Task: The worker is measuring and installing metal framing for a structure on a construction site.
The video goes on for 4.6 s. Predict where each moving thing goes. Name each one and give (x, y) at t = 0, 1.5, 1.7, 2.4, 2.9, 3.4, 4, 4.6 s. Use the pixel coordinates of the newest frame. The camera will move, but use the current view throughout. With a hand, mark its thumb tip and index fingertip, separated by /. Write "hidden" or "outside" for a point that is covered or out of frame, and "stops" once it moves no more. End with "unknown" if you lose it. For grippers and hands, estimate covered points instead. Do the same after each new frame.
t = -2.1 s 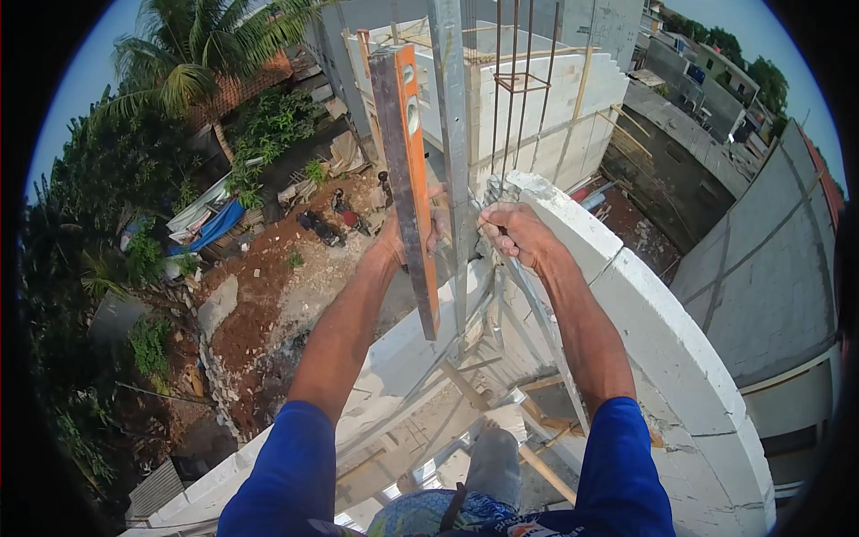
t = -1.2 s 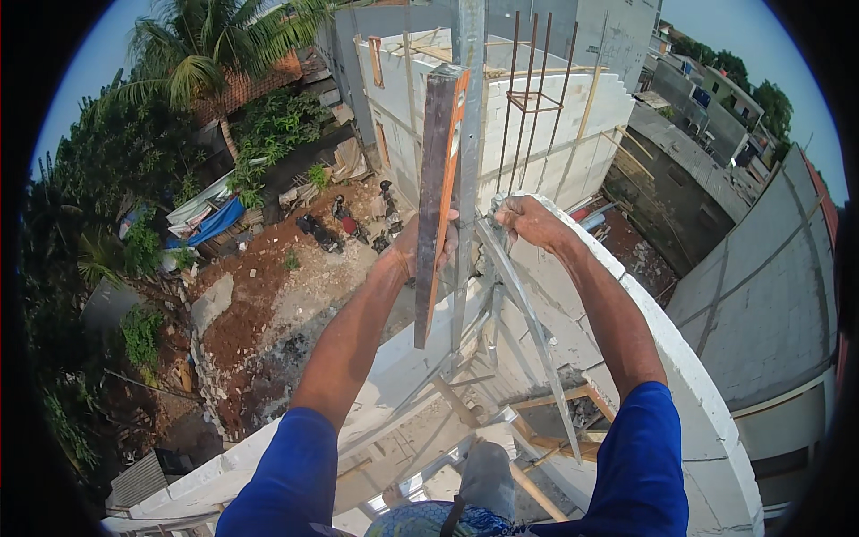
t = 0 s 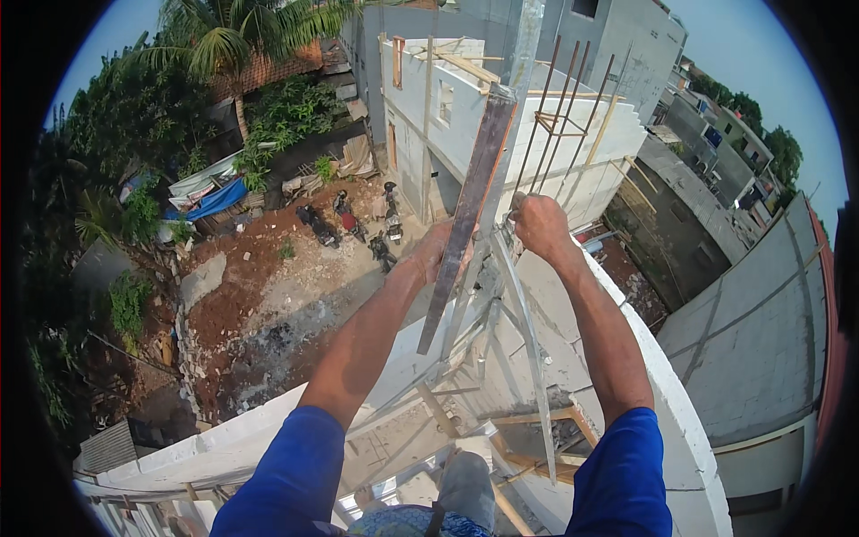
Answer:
orange spirit level: (464, 228) (464, 241) (468, 245) (497, 272) (451, 259) (474, 262) (470, 295) (472, 270)
thin tie wire: (510, 217) (508, 227) (512, 224) (521, 230) (514, 225) (509, 222) (499, 217) (505, 235)
left hand: (475, 217)/(469, 241) (475, 217)/(478, 235) (469, 223)/(479, 231) (500, 254)/(518, 261) (455, 240)/(474, 240) (467, 239)/(481, 243) (462, 223)/(486, 231) (475, 218)/(486, 224)
right hand: (515, 215)/(520, 212) (515, 222)/(520, 226) (517, 222)/(523, 221) (528, 219)/(524, 222) (526, 222)/(526, 222) (522, 218)/(521, 214) (516, 217)/(516, 215) (521, 237)/(518, 242)

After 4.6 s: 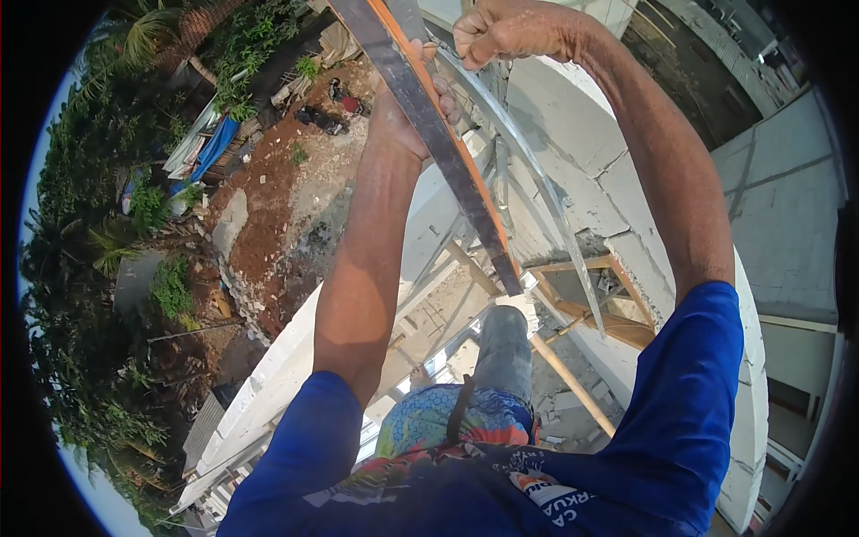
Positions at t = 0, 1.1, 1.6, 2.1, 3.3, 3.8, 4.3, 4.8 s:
orange spirit level: (424, 107) (434, 100) (440, 110) (405, 100) (419, 87) (419, 88) (413, 89) (402, 94)
thin tie wire: (451, 51) (468, 49) (448, 28) (458, 39) (466, 28) (475, 47) (467, 47) (457, 49)
left hand: (405, 44)/(425, 48) (404, 46)/(427, 42) (411, 50)/(435, 43) (409, 57)/(430, 55) (415, 52)/(437, 51) (420, 52)/(440, 55) (419, 59)/(433, 67) (412, 64)/(434, 71)
right hand: (473, 48)/(474, 56) (474, 38)/(495, 49) (445, 14)/(459, 24) (474, 23)/(476, 36) (478, 16)/(479, 15) (488, 51)/(505, 58) (471, 41)/(497, 52) (452, 51)/(457, 51)

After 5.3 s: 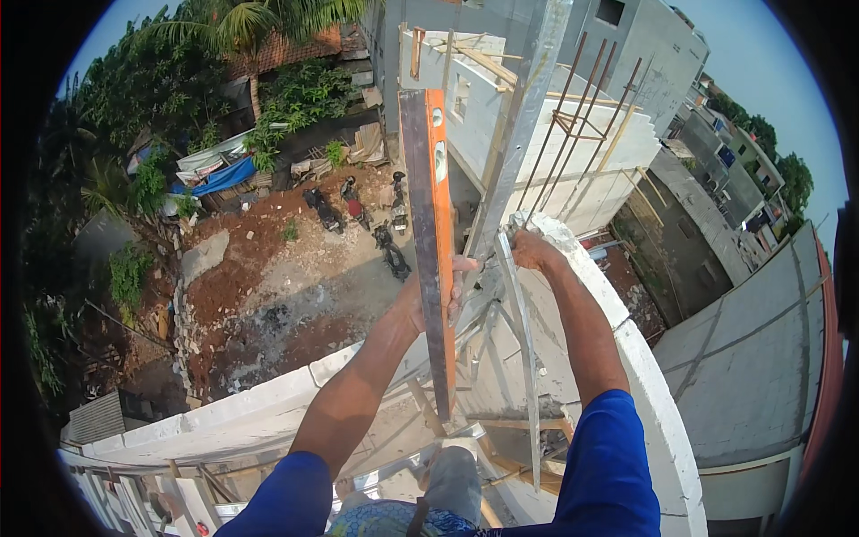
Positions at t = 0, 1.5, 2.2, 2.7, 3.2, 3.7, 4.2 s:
orange spirit level: (435, 268) (250, 456) (292, 520) (288, 509) (282, 515) (248, 491) (228, 505)
left hand: (449, 258)/(472, 261) (249, 421)/(266, 400) (297, 476)/(307, 484) (278, 477)/(284, 488) (275, 479)/(286, 492) (252, 474)/(261, 476) (235, 481)/(253, 486)
right hand: (512, 252)/(513, 248) (550, 462)/(546, 465) (331, 503)/(333, 510) (330, 511)/(340, 512) (310, 515)/(309, 504) (274, 500)/(274, 491) (279, 501)/(283, 499)

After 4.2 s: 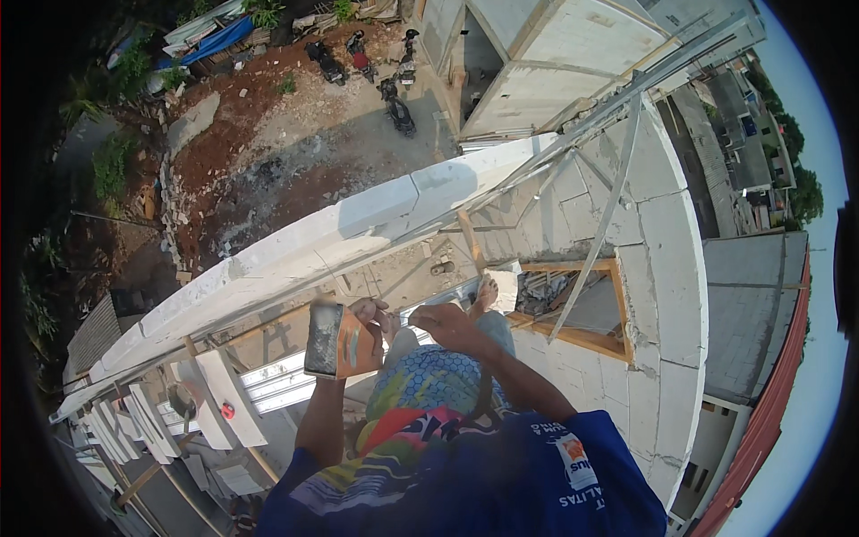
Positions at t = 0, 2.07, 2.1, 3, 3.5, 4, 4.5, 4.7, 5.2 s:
orange spirit level: (352, 342) (329, 266) (331, 257) (356, 186) (535, 54) (589, 75) (595, 85) (607, 88) (609, 87)
left hand: (369, 303)/(385, 307) (313, 240)/(331, 252) (316, 231)/(333, 244) (341, 168)/(358, 177) (516, 36)/(523, 46) (580, 64)/(564, 82) (589, 78)/(580, 95) (597, 82)/(588, 99) (597, 85)/(588, 100)
right hand: (417, 318)/(413, 318) (532, 371)/(531, 374) (534, 368)/(533, 371) (510, 325)/(509, 329) (500, 337)/(501, 339) (508, 337)/(507, 338) (513, 333)/(511, 331) stops

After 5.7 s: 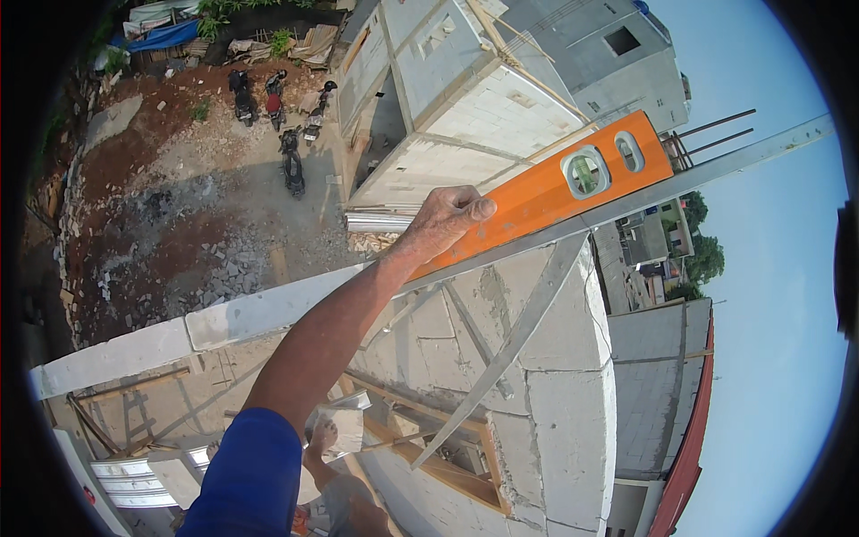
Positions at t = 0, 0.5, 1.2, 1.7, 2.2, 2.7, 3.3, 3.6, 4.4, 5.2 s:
orange spirit level: (523, 205) (512, 216) (442, 248) stops
left hand: (496, 203)/(473, 217) (497, 248)/(495, 201) (209, 310)/(195, 296) (188, 308)/(178, 319) (199, 306)/(187, 317) (187, 319)/(174, 328) (194, 310)/(180, 319) (194, 310)/(180, 315) (189, 307)/(177, 312) (180, 300)/(171, 301)
right hand: (354, 492)/(355, 487) (355, 494)/(357, 488) (359, 499)/(361, 497) (349, 502)/(353, 502) (338, 503)/(342, 502) (327, 508)/(333, 504) (325, 508)/(329, 507) (320, 508)/(324, 506) (314, 509)/(318, 508) (306, 510)/(308, 508)

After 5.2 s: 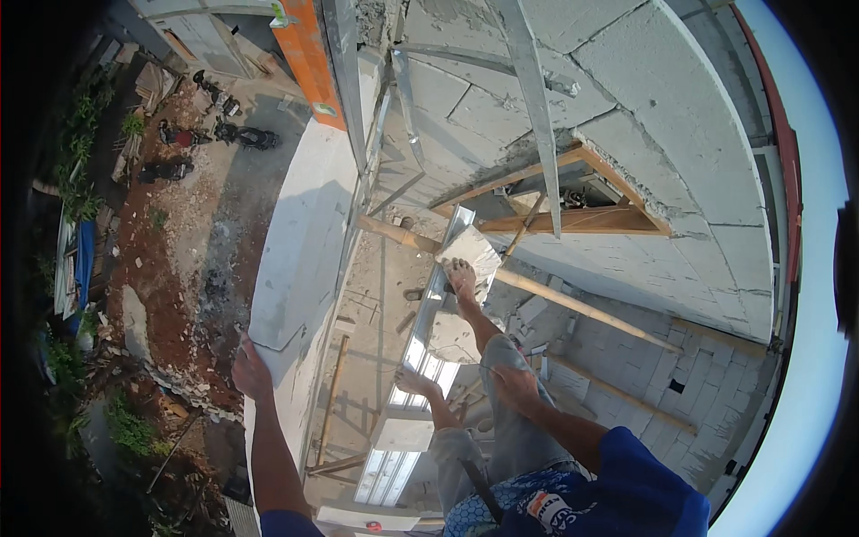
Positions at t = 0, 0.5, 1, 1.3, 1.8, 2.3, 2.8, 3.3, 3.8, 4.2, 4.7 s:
right hand: (494, 372)/(495, 368) (499, 369)/(501, 366) (504, 364)/(505, 360) (506, 362)/(506, 359) (506, 361)/(507, 358) (505, 360)/(507, 355) (506, 359)/(508, 355) (505, 362)/(508, 355) (505, 363)/(507, 357) stops

